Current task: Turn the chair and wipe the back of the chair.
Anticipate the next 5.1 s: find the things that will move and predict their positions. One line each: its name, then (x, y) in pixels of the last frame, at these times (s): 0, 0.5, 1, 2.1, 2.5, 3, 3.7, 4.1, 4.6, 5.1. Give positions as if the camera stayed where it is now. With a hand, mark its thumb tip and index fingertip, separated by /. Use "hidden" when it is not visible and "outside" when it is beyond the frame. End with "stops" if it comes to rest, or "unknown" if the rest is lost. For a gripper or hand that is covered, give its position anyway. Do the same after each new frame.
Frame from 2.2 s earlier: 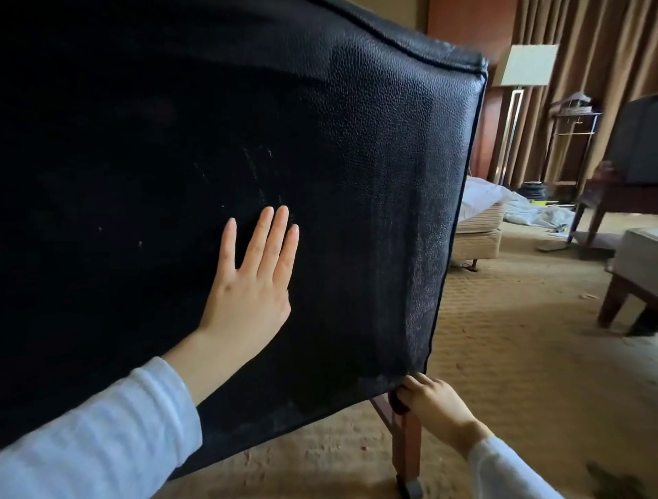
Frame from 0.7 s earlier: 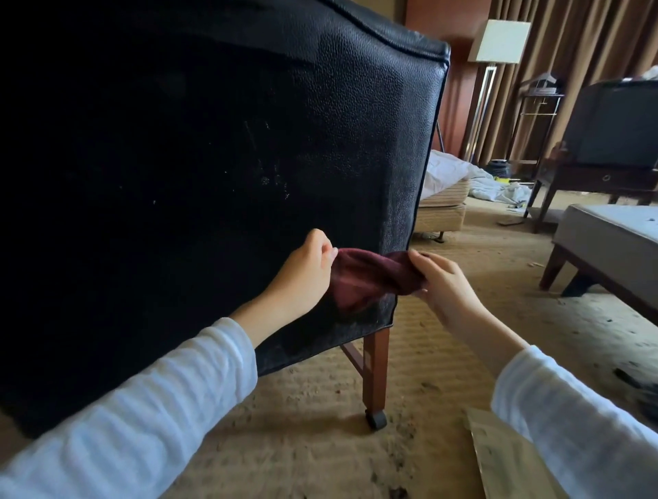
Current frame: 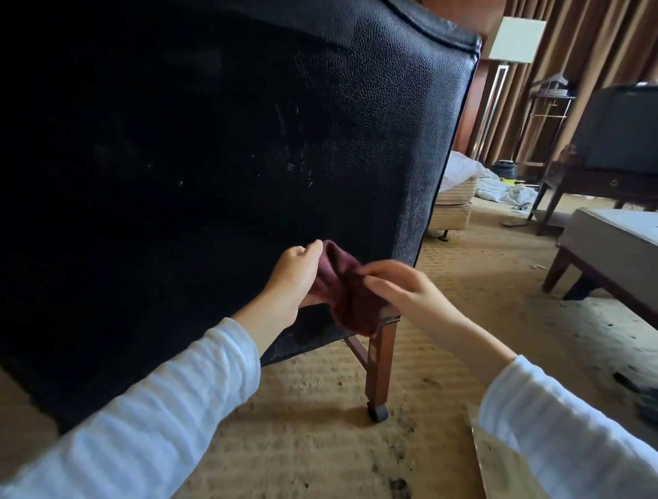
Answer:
dark red cloth: (347, 288) (311, 287) (294, 274) (282, 280) (248, 311) (153, 362) (181, 472) outside outside (519, 99)
left hand: (329, 235)/(331, 258) (305, 261)/(307, 250) (277, 243)/(287, 238) (263, 242)/(271, 240) (235, 263)/(236, 258) (152, 298)/(149, 297) (162, 380)/(185, 385) (293, 447)/(304, 431) (321, 311)/(321, 260) (313, 356)/(304, 261)
right hand: (363, 277)/(355, 272) (455, 197)/(434, 214) (460, 166)/(407, 183) (454, 163)/(424, 180) (486, 187)/(447, 196) (521, 226)/(462, 228) (168, 451)/(218, 436) (357, 477)/(343, 451) outside (505, 163)/(496, 133)

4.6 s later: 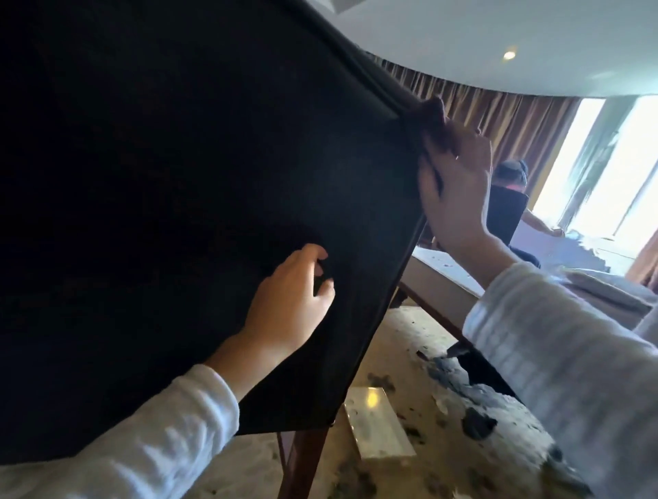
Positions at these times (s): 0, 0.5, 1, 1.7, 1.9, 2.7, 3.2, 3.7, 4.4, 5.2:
dark red cloth: (428, 123) (409, 193) (321, 348) (373, 255) (336, 352) (398, 260) (332, 388) (373, 217) (315, 391) (313, 400)
left hand: (332, 273)/(327, 249) (298, 316)/(309, 252) (274, 304)/(308, 251) (285, 302)/(312, 250) (277, 302)/(309, 252) (274, 309)/(308, 256) (273, 317)/(308, 267) (235, 357)/(267, 303) (231, 364)/(261, 314) (226, 374)/(261, 324)
right hand: (431, 148)/(426, 126) (404, 214)/(402, 203) (333, 352)/(327, 349) (383, 261)/(375, 262) (340, 354)/(333, 355) (392, 264)/(391, 253) (334, 397)/(327, 386) (381, 234)/(378, 223) (321, 383)/(324, 389) (326, 400)/(317, 396)

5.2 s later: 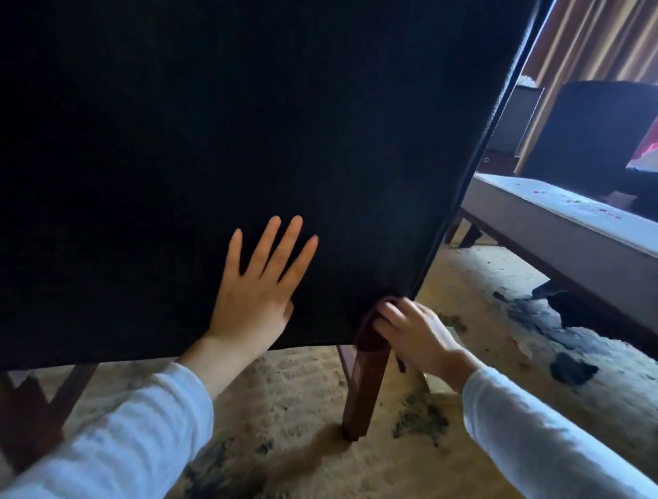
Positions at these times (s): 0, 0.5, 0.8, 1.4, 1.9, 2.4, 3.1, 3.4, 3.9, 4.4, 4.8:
dark red cloth: (374, 325) (445, 212) (438, 198) (424, 166) (379, 324) (364, 325) (343, 326) (211, 361) outside outside outside
left hand: (274, 291)/(306, 233) (269, 296)/(303, 236) (264, 299)/(301, 237) (272, 302)/(301, 249) (235, 330)/(259, 283) (185, 346)/(198, 297) (132, 347)/(143, 306) (24, 386)/(32, 345) outside outside outside
right hand: (389, 325)/(379, 321) (464, 191)/(453, 184) unknown

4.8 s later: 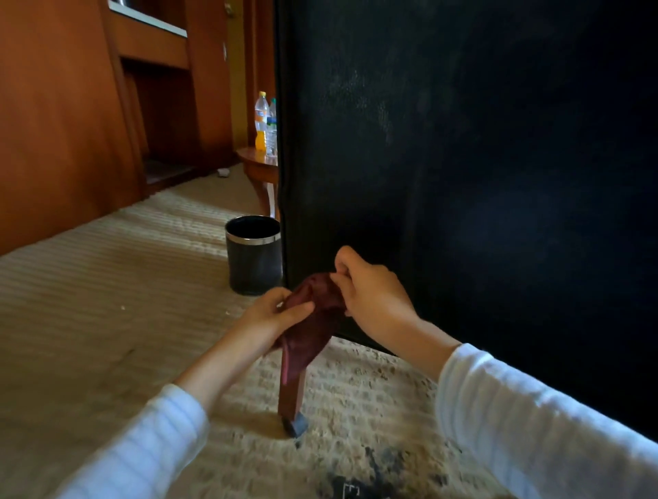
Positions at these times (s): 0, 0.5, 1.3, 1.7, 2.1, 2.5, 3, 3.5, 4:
dark red cloth: (311, 321) (326, 298) (377, 21) (602, 95) (328, 55) (351, 82) (380, 115) outside (345, 237)
left hand: (318, 304)/(311, 303) (323, 286)/(355, 301) (404, 56)/outside (596, 153)/outside (336, 84)/(290, 24) unknown
right hand: (329, 270)/(337, 279) (326, 344)/(315, 343) outside outside outside outside outside outside outside

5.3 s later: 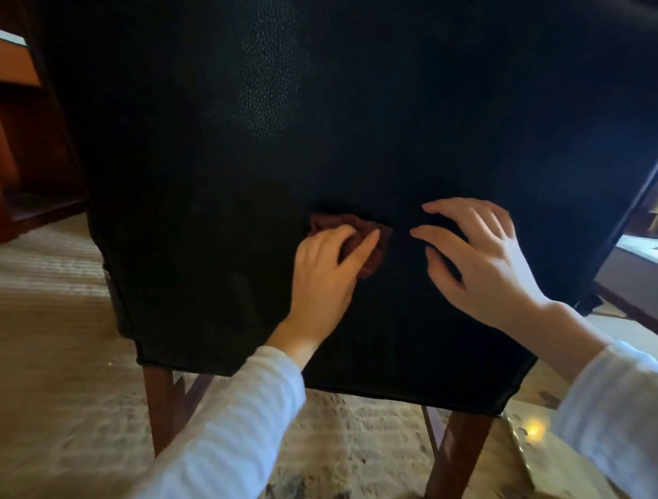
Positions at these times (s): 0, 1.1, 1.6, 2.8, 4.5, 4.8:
dark red cloth: (352, 240) (227, 351) (181, 281) (99, 368) hidden hidden
left hand: (348, 251)/(368, 224) (228, 395)/(250, 360) (183, 310)/(194, 277) (103, 377)/(98, 364) unknown
right hand: (432, 238)/(419, 227) (301, 267)/(291, 255) (266, 271)/(238, 244) (275, 280)/(244, 244) unknown

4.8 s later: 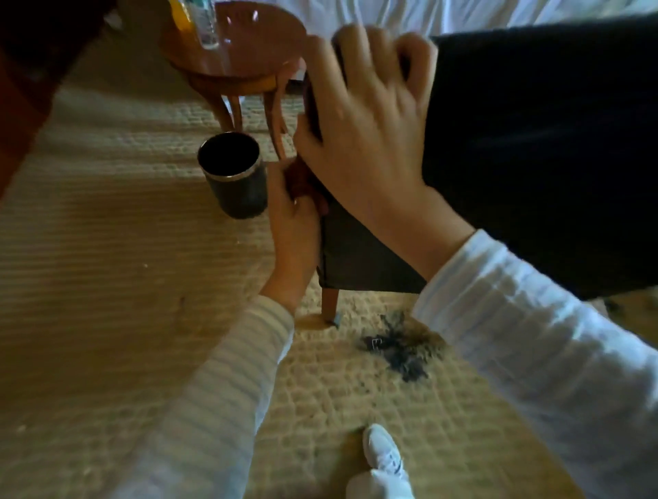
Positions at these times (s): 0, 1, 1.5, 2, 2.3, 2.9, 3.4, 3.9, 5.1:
dark red cloth: hidden (325, 221) (296, 205) (229, 187) (244, 188) (356, 142) (337, 214) (308, 247) (336, 229)

